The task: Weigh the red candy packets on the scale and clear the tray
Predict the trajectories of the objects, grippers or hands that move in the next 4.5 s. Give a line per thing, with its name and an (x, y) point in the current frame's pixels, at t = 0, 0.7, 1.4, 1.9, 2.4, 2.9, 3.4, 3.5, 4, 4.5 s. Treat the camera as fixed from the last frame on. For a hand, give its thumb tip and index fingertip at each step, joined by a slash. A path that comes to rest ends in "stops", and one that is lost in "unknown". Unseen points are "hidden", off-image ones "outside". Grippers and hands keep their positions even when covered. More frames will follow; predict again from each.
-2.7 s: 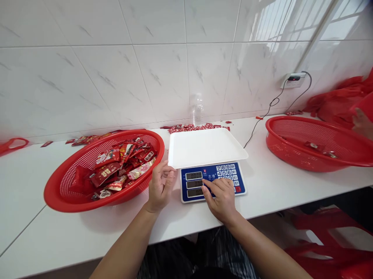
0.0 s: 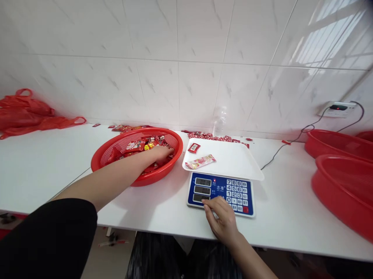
bunch of dark red candy packets: hidden (199, 133) (197, 130) (188, 169) (175, 152) (174, 164) (178, 165) (178, 165) (179, 165) (182, 164)
left hand: (169, 162)/(174, 154) (200, 140)/(197, 133) (206, 128)/(202, 130) (189, 168)/(189, 167) (177, 156)/(174, 149) (180, 169)/(174, 158) (182, 170)/(177, 158) stops
right hand: (207, 207)/(202, 204) (206, 207)/(201, 204) (205, 210)/(199, 207) (203, 211)/(197, 200) (231, 154)/(230, 157) (211, 143)/(210, 145) (213, 149)/(210, 147) (213, 147)/(210, 145) (219, 153)/(214, 150) (219, 152)/(214, 149)

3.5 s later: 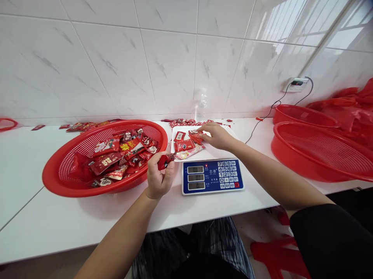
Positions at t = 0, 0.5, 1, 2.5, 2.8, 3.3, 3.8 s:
handful of red candy packets: (190, 142) (190, 142) (190, 142) (181, 142) (182, 140) (213, 109) (296, 131)
left hand: (172, 165)/(163, 154) (173, 166)/(162, 154) (173, 165)/(164, 151) (164, 166)/(155, 152) (167, 165)/(159, 151) (167, 163)/(161, 150) (172, 162)/(165, 148)
right hand: (199, 135)/(196, 133) (207, 139)/(201, 137) (206, 139)/(201, 136) (179, 156)/(173, 139) (180, 147)/(180, 138) (210, 117)/(206, 113) (289, 128)/(298, 126)

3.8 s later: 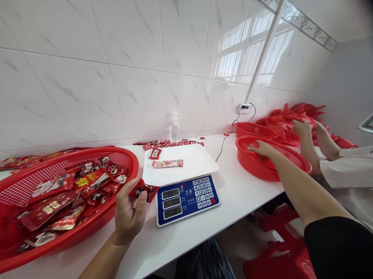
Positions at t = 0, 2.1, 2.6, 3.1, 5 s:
left hand: (145, 194)/(136, 179) (115, 210)/(128, 183) unknown
right hand: (248, 144)/(253, 142) (197, 174)/(194, 169) outside (149, 254)/(143, 252) (149, 255)/(143, 254)

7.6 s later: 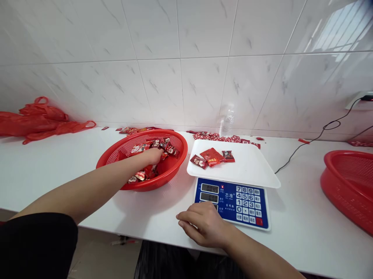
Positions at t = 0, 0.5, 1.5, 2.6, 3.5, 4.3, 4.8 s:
large red snack packet: hidden hidden (186, 154) (174, 191) stops
bunch of small red candies: (199, 161) (199, 161) (199, 161) (199, 161) (199, 161) (196, 156) (196, 153)
right hand: (183, 225)/(178, 221) (183, 221)/(179, 218) (183, 218)/(180, 213) (291, 190)/(321, 158) (232, 161)/(226, 156) (192, 161)/(196, 149) (204, 157)/(207, 153)

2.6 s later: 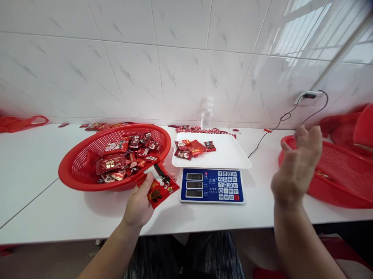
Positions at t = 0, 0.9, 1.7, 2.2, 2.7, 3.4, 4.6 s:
square red candy packet: (196, 147) (196, 147) (196, 150) (195, 152) (200, 157) (197, 153) (206, 152)
small dark red candy packet: (210, 146) (210, 146) hidden hidden hidden hidden (202, 136)
bunch of small red candies: (183, 150) (183, 150) (179, 150) (180, 147) (185, 148) (193, 148) (199, 148)
left hand: (153, 172)/(163, 168) (158, 181)/(164, 177) (160, 181)/(167, 181) (162, 181)/(167, 185) (161, 180)/(167, 182) (161, 182)/(169, 186) (164, 180)/(169, 178)
right hand: (258, 166)/(276, 138) (213, 151)/(207, 147) (175, 155)/(179, 144) (187, 151)/(189, 146) (184, 150)/(184, 144) (192, 160)/(190, 147) (199, 136)/(203, 140)

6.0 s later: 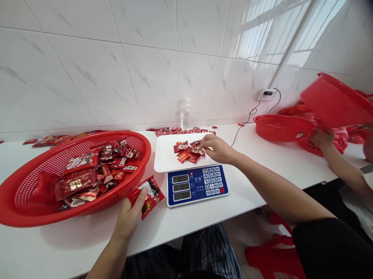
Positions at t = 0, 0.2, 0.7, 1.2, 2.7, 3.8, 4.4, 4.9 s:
square red candy packet: (191, 156) (191, 156) (191, 156) (191, 156) (191, 156) (191, 156) (191, 156) (184, 156)
right hand: (205, 149)/(197, 151) (230, 160)/(219, 166) (200, 156)/(193, 143) (174, 157)/(174, 150) (250, 142)/(248, 140) (236, 162)/(229, 161) (207, 149)/(207, 138) (183, 157)/(180, 152)

